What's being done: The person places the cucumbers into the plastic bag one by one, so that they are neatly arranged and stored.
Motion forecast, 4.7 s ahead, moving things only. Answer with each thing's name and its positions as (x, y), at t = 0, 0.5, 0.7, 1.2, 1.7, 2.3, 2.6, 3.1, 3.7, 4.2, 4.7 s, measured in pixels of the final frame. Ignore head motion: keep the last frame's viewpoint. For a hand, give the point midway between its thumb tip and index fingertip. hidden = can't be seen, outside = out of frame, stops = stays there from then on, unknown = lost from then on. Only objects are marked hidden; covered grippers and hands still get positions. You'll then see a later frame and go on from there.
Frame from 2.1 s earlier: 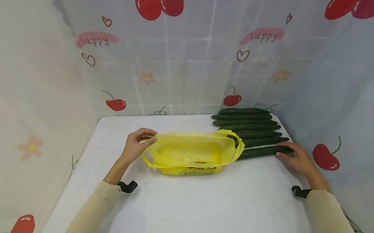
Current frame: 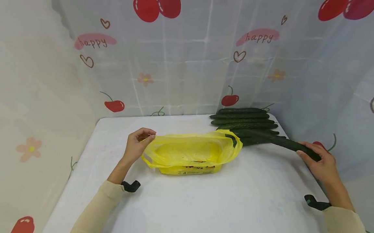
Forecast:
long dark green cucumber: (280, 141) (269, 133) (261, 133) (236, 137) (215, 142) (201, 144) (196, 146) (193, 148) stops
right hand: (301, 147) (294, 141) (285, 139) (258, 140) (235, 142) (212, 144) (208, 145) (208, 148) (207, 144) (215, 147) (253, 130)

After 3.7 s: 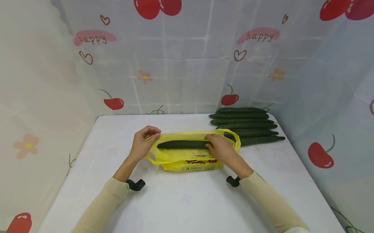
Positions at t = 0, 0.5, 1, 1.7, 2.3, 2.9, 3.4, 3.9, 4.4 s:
long dark green cucumber: (255, 140) (255, 140) (255, 140) (254, 140) (252, 144) (266, 145) (264, 137) (244, 140) (222, 146)
right hand: (207, 143) (214, 146) (252, 130) (267, 140) (266, 146) (279, 149) (279, 143) (258, 143) (237, 146)

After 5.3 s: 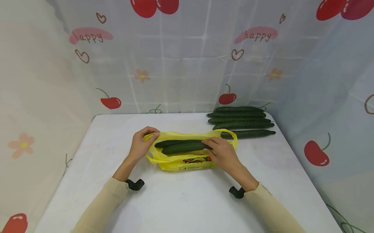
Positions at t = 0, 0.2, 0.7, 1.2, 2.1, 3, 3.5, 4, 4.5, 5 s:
right hand: (204, 147) (200, 148) (200, 148) (200, 151) (205, 160) (203, 169) (214, 150) (252, 131) (259, 133) (258, 138)

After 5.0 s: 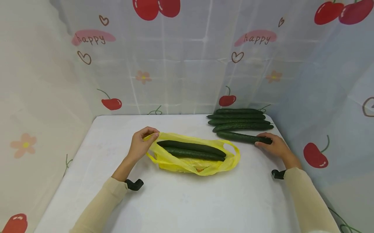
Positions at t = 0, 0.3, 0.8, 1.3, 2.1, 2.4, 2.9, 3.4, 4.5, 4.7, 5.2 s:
long dark green cucumber: (245, 138) (244, 139) (243, 142) (242, 138) (215, 151) (200, 154) (194, 157) (191, 158) (192, 160) stops
right hand: (258, 140) (256, 141) (257, 144) (255, 142) (231, 152) (219, 155) (203, 157) (199, 157) (206, 158) (210, 156) (242, 132)

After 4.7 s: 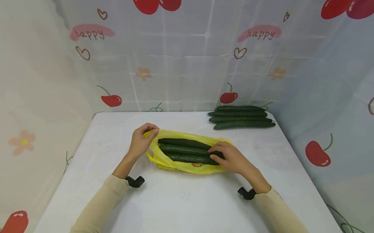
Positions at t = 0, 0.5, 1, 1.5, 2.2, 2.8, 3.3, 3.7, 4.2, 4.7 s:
long dark green cucumber: (244, 124) (244, 124) (244, 124) (245, 129) (246, 132) (247, 136) (234, 137) (216, 145) (199, 148) (190, 146)
right hand: (211, 154) (244, 130) (256, 123) (254, 128) (256, 132) (258, 139) (247, 143) (230, 150) (211, 151) (194, 148)

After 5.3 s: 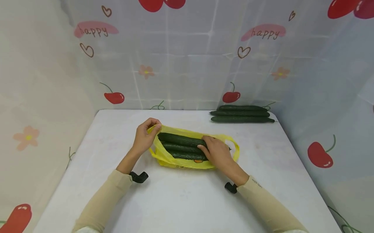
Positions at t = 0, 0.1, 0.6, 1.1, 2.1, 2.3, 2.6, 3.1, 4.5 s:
long dark green cucumber: (243, 119) (243, 119) (243, 119) (243, 119) (243, 119) (243, 119) (243, 119) (243, 119) (246, 127)
right hand: (201, 143) (204, 142) (214, 143) (219, 143) (227, 140) (231, 138) (243, 130) (257, 120) (263, 131)

